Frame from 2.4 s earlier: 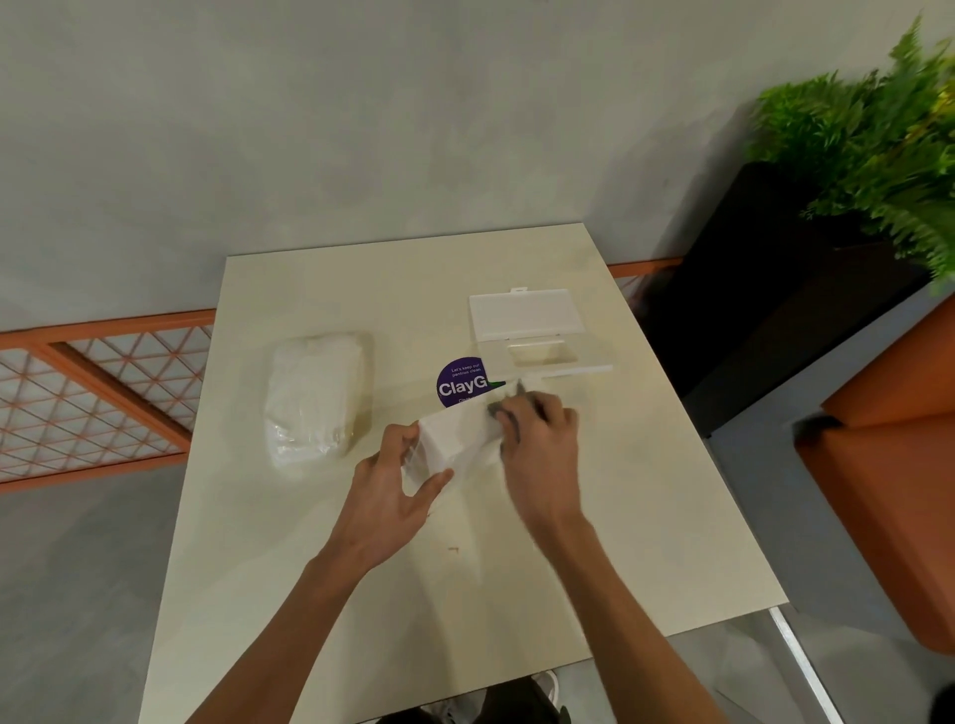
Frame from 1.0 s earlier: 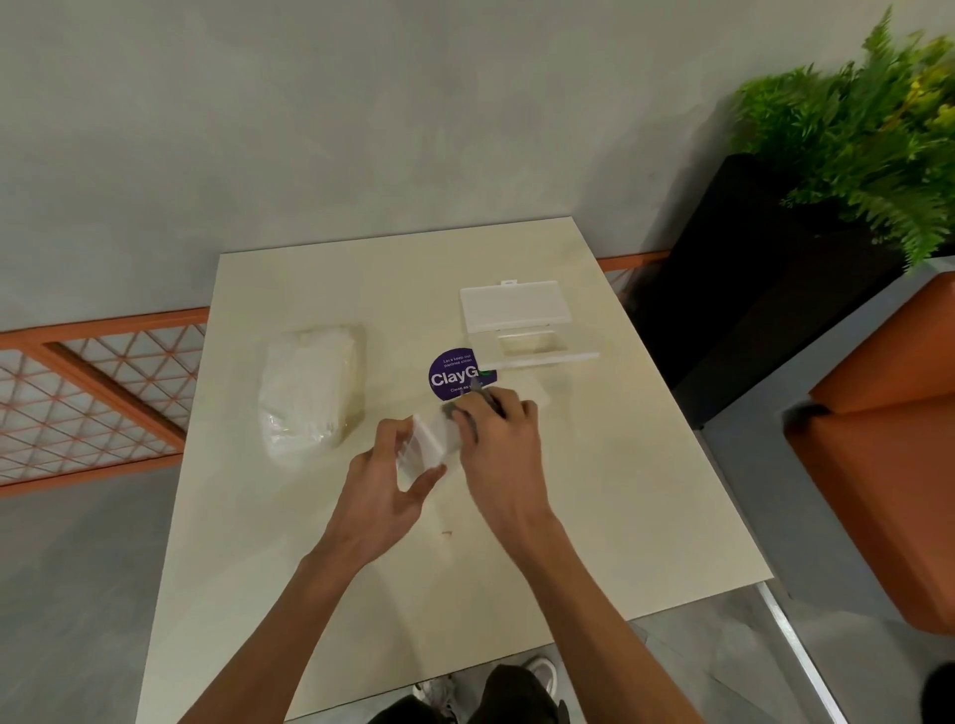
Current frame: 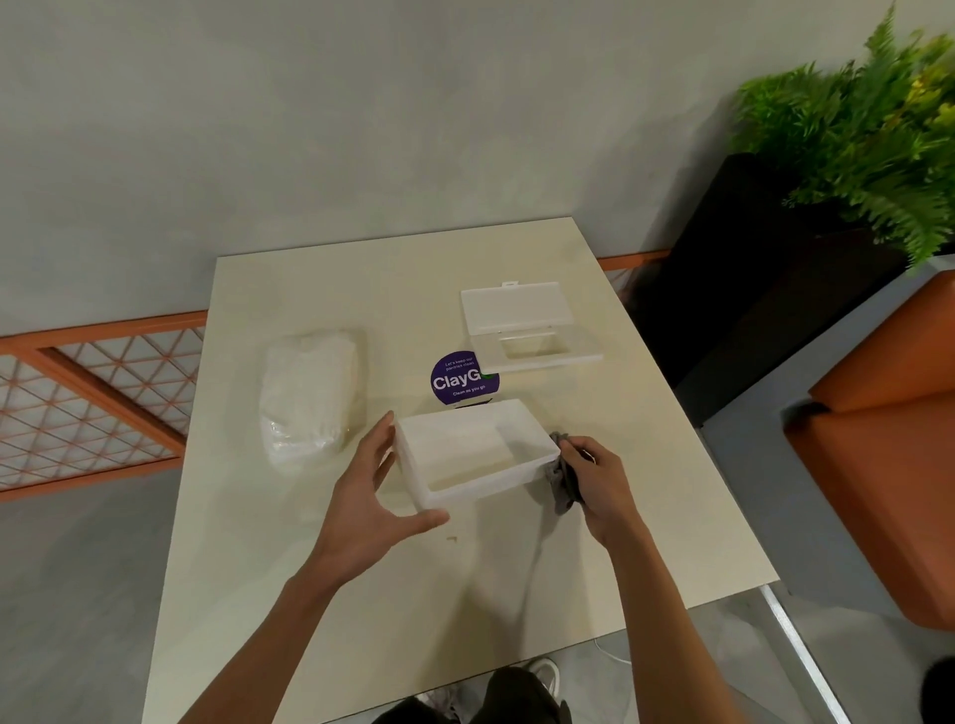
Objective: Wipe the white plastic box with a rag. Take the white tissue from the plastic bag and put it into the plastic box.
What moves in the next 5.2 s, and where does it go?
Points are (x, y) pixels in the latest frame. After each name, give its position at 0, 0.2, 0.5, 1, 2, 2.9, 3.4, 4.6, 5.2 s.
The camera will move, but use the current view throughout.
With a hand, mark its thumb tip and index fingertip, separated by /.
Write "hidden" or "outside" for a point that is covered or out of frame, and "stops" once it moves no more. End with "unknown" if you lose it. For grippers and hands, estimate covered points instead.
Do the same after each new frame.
white plastic box: (475, 451) (462, 449) (442, 454) (453, 468) (454, 460) stops
dark gray rag: (564, 481) (554, 472) (538, 473) (541, 501) (544, 450) (541, 441) stops
clear plastic bag of tissues: (310, 399) (310, 399) (310, 399) (310, 399) (310, 399) (296, 391) (274, 443) (278, 448) (274, 454)
left hand: (450, 524)/(399, 417) (432, 514)/(387, 420) (411, 530)/(369, 439) (405, 542)/(386, 447) (336, 464)/(341, 461) (283, 388)/(259, 389) (247, 441)/(238, 411) (281, 450)/(268, 418) (278, 435)/(276, 432)
right hand: (563, 447)/(552, 451) (550, 435)/(543, 445) (537, 437)/(530, 444) (542, 466)/(535, 468) (554, 434)/(550, 426) (324, 388)/(337, 384) (303, 441)/(320, 449) (347, 363)/(358, 363) (401, 395)/(380, 402)

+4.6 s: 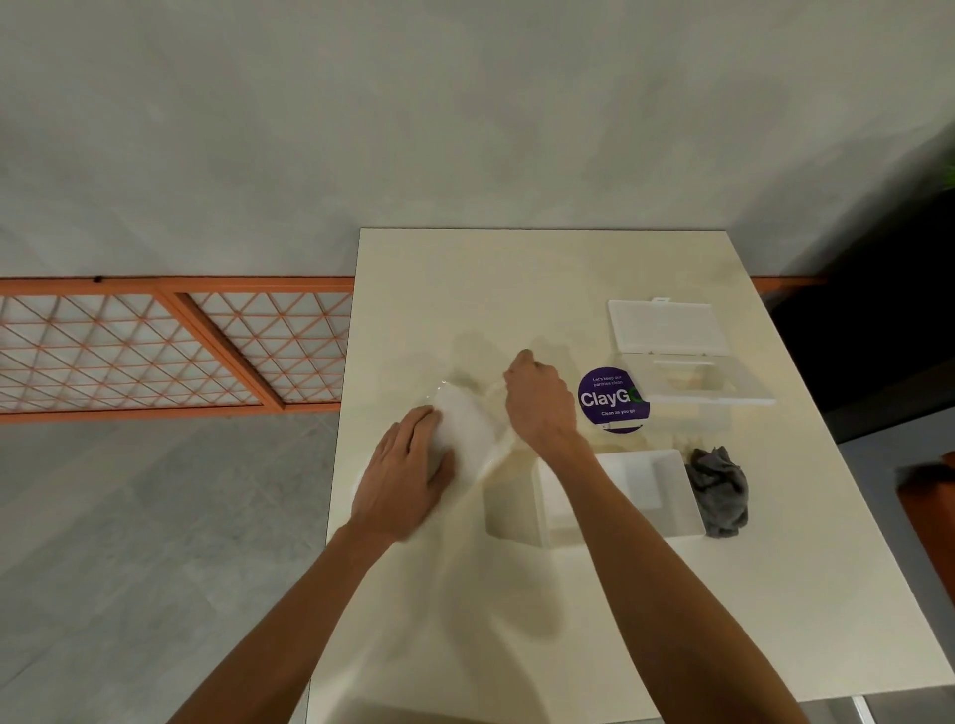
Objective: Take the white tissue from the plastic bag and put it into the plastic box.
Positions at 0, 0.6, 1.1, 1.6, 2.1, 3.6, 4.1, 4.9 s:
clear plastic bag of tissues: (443, 451) (437, 456) (433, 458) (434, 458) (433, 457) (421, 462) (415, 464) (403, 479)
stack of white tissues: hidden hidden hidden hidden (490, 434) (482, 421) (496, 409) (559, 359)
left hand: (447, 454)/(432, 416) (447, 438)/(448, 436) (431, 434)/(439, 431) (494, 472)/(476, 410) (489, 477)/(458, 439) (478, 487)/(432, 411) (472, 490)/(428, 414) (489, 368)/(456, 351)
right hand: (515, 371)/(522, 372) (557, 410)/(534, 414) (514, 413)/(489, 418) (464, 439)/(495, 433) (505, 426)/(499, 434) (476, 404)/(504, 394) (525, 378)/(534, 379) (634, 345)/(624, 337)

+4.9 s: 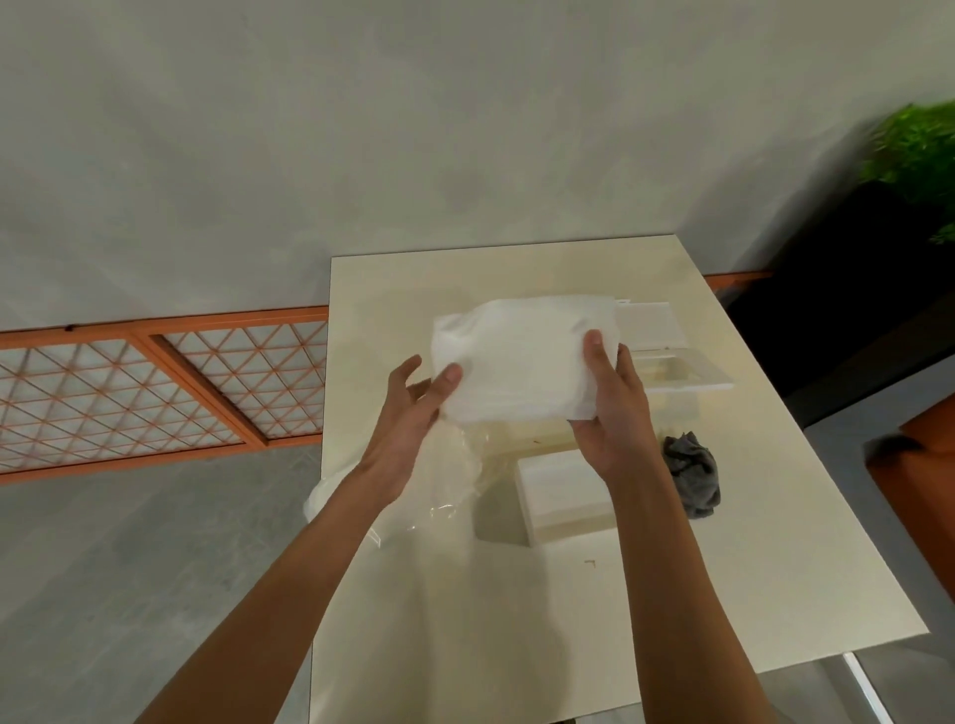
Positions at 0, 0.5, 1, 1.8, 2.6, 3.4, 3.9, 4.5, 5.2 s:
white plastic box: (589, 490) (589, 490) (589, 490) (589, 490) (589, 490) (589, 490) (589, 490) (596, 531) (607, 533)
stack of white tissues: (524, 358) (540, 433) (600, 454) (624, 487) (621, 485) (625, 471) (607, 478) (600, 494) (620, 518)
left hand: (458, 370)/(429, 361) (483, 403)/(494, 397) (575, 466)/(549, 426) (574, 509)/(588, 464) (620, 502)/(612, 468) (592, 482)/(575, 441) (577, 457)/(537, 421) (569, 494)/(546, 467) (614, 513)/(588, 471)
right hand: (590, 338)/(582, 333) (583, 414)/(594, 388) (642, 453)/(663, 414) (668, 496)/(658, 445) (632, 506)/(625, 438) (656, 468)/(653, 427) (644, 464)/(672, 424) (636, 488)/(642, 432) (648, 473)/(630, 459)

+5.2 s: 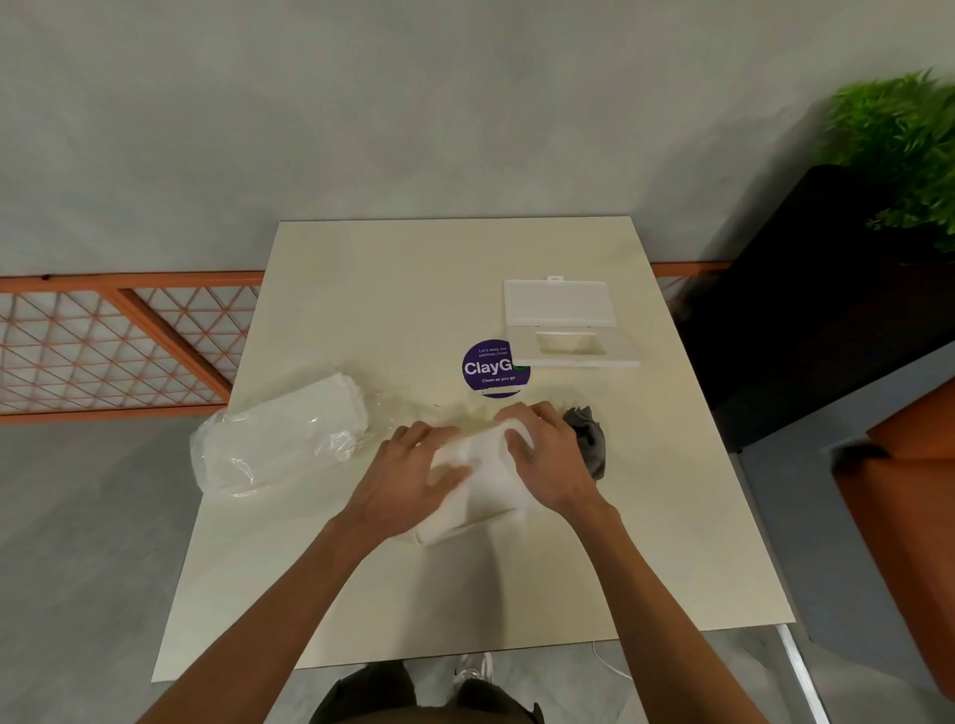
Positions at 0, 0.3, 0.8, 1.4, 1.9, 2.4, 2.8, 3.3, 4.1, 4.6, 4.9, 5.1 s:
white plastic box: (477, 493) (479, 491) (482, 488) (483, 480) (485, 475) (479, 466) (478, 465) (477, 466) (478, 469) (470, 463) stops
stack of white tissues: (477, 475) (482, 474) (482, 476) (484, 471) (486, 468) (479, 462) (477, 460) (477, 461) (473, 463) (468, 461) stops
left hand: (466, 468)/(455, 429) (483, 513)/(462, 444) (431, 476)/(447, 458) (397, 525)/(422, 492) (423, 506)/(435, 477) (408, 479)/(429, 437) (389, 480)/(406, 454) (391, 478)/(407, 444) (423, 474)/(434, 435) (420, 454)/(428, 431) (337, 417)/(339, 405) (309, 404)/(308, 390)
right hand: (515, 436)/(499, 420) (512, 438)/(499, 428) (514, 445)/(508, 435) (525, 475)/(512, 426) (541, 462)/(513, 440) (542, 466)/(525, 440) (545, 464)/(526, 434) (545, 453)/(517, 435) (507, 461)/(485, 420) (498, 456)/(494, 431) (430, 404)/(417, 396) (370, 380)/(358, 367)

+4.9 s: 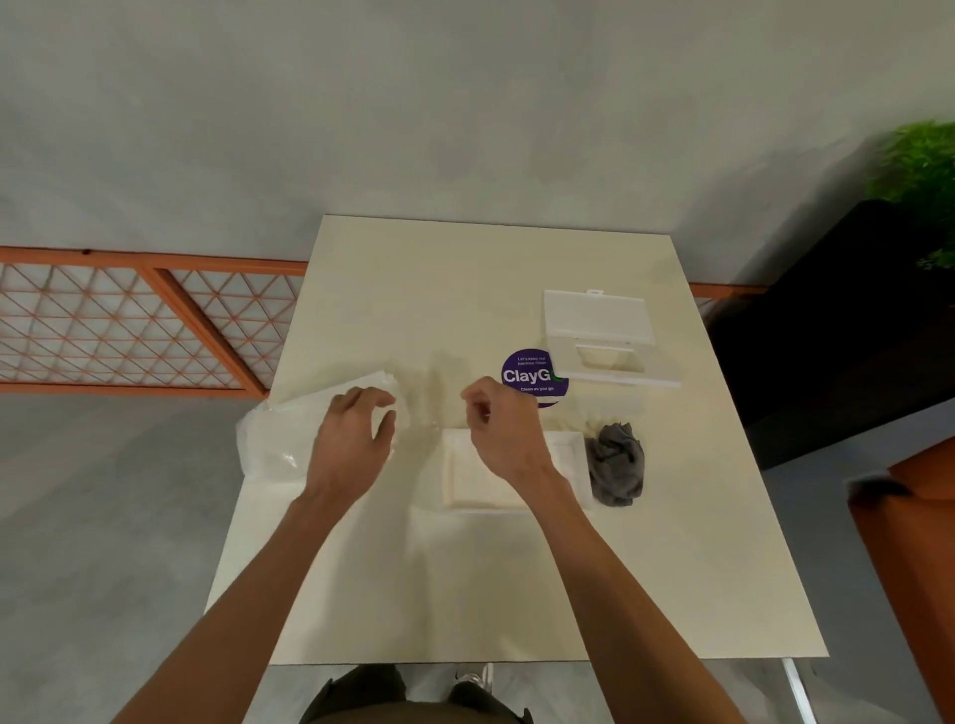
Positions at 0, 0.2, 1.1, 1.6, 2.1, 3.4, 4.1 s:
clear plastic bag of tissues: (309, 428) (309, 428) (326, 425) (328, 430) (331, 436) (308, 427) (308, 427)
stack of white tissues: hidden hidden (371, 398) (368, 400) (357, 401) (450, 381) (514, 411)
left hand: (386, 416)/(388, 404) (357, 401)/(357, 387) (347, 412)/(356, 407) (358, 418)/(338, 377) (351, 426)/(333, 386) (354, 366)/(347, 338) (468, 403)/(468, 382)
right hand: (478, 410)/(466, 401) (419, 381)/(406, 368) (358, 398)/(380, 380) (387, 406)/(399, 396) (368, 403)/(375, 396) (491, 378)/(493, 364) (553, 427)/(568, 401)

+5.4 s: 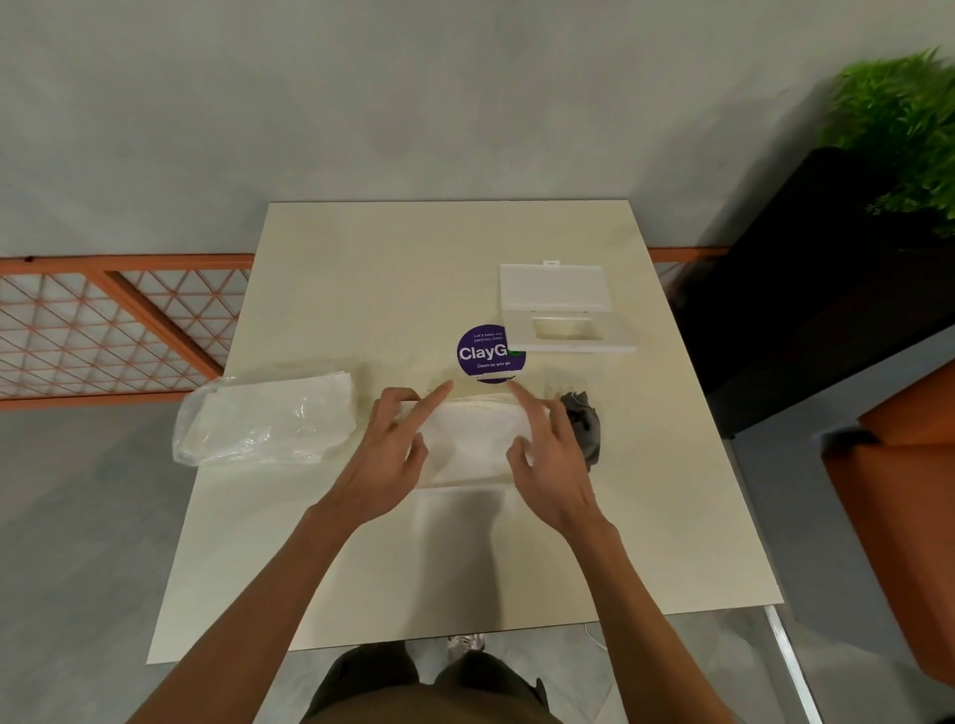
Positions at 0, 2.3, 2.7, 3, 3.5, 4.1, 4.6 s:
clear plastic bag of tissues: (269, 418) (269, 418) (269, 418) (269, 418) (293, 428) stops
stack of white tissues: (473, 439) (476, 447) (470, 447) (452, 444) stops
left hand: (418, 435)/(442, 381) (391, 458)/(425, 415) (408, 464)/(429, 419) (346, 391)/(324, 384) (289, 408)/(286, 383) (297, 413)/(287, 380) (312, 428)/(285, 378)
right hand: (523, 440)/(517, 382) (535, 454)/(516, 418) (522, 444)/(501, 411) (419, 391)/(414, 379) (333, 393)/(353, 376) (333, 399)/(327, 405) (321, 396)/(338, 374)

